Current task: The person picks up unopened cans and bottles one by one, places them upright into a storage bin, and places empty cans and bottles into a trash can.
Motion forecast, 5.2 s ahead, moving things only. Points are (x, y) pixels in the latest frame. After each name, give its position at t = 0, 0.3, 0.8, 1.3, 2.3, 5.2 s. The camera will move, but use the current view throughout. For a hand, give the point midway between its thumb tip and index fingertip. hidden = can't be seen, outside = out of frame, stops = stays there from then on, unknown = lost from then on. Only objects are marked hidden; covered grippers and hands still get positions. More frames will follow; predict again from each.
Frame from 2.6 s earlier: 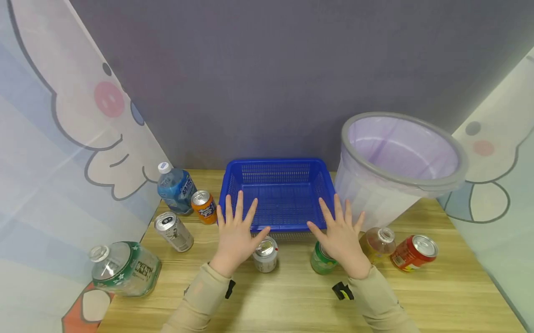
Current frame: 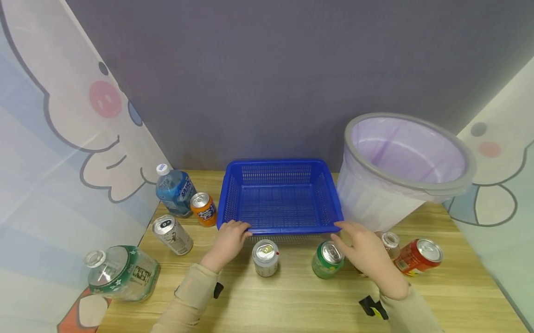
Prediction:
right hand: (335, 233) (347, 230) (375, 227) (407, 226) (418, 245) (426, 256)

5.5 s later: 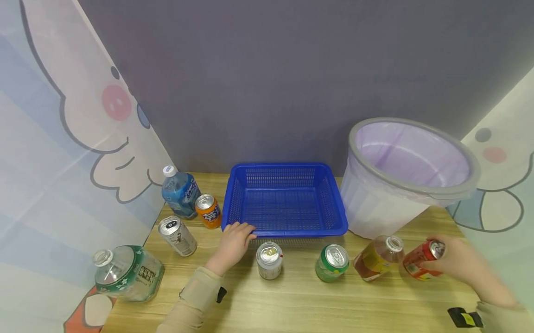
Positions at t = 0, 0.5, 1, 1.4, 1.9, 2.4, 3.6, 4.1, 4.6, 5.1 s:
red soda can: (424, 260) (436, 252) (443, 250) (447, 237) (426, 227) (391, 221) (337, 221) (325, 216) (316, 211) (314, 210)
right hand: (431, 259) (447, 251) (455, 248) (459, 234) (434, 224) (397, 220) (340, 220) (327, 214) (318, 209) (315, 208)

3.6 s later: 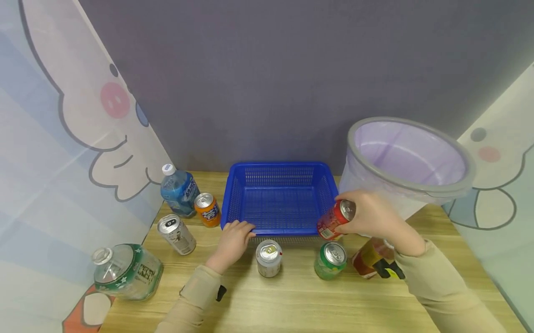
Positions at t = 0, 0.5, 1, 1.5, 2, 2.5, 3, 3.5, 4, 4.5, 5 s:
red soda can: (336, 219) (324, 214) (315, 209) (313, 208) (311, 202) (311, 194) (314, 194) (314, 193) (310, 190) stops
right hand: (339, 219) (326, 212) (317, 207) (314, 206) (312, 199) (311, 191) (313, 191) (312, 189) (311, 188) stops

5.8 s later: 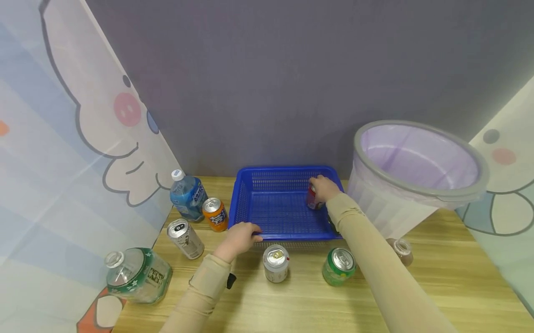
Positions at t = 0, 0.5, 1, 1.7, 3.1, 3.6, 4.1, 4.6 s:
right hand: (314, 194) (314, 189) (314, 186) (315, 188) (308, 234) (313, 246) (317, 251) (326, 259)

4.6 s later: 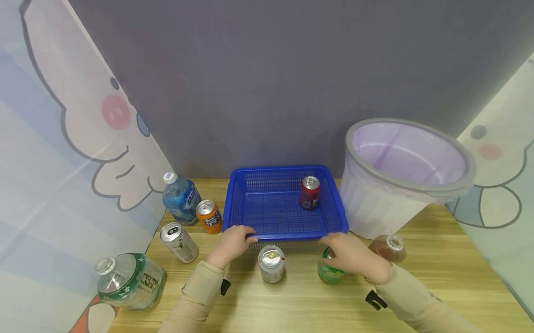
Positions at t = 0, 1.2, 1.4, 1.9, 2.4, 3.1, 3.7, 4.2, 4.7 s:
right hand: (322, 258) (331, 270) (331, 270) (331, 269) (331, 270) (331, 270) (330, 269) (330, 267) (332, 263)

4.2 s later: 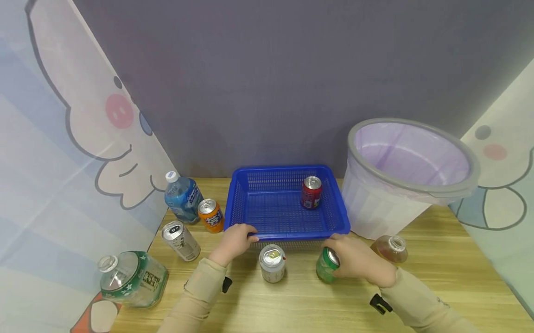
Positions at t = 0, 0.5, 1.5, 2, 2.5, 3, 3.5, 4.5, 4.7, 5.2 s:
green soda can: (329, 265) (330, 261) (329, 249) (325, 239) (323, 230) (322, 224) (318, 218) (314, 216) stops
right hand: (331, 267) (333, 263) (332, 250) (328, 239) (326, 230) (325, 225) (321, 218) (316, 214) stops

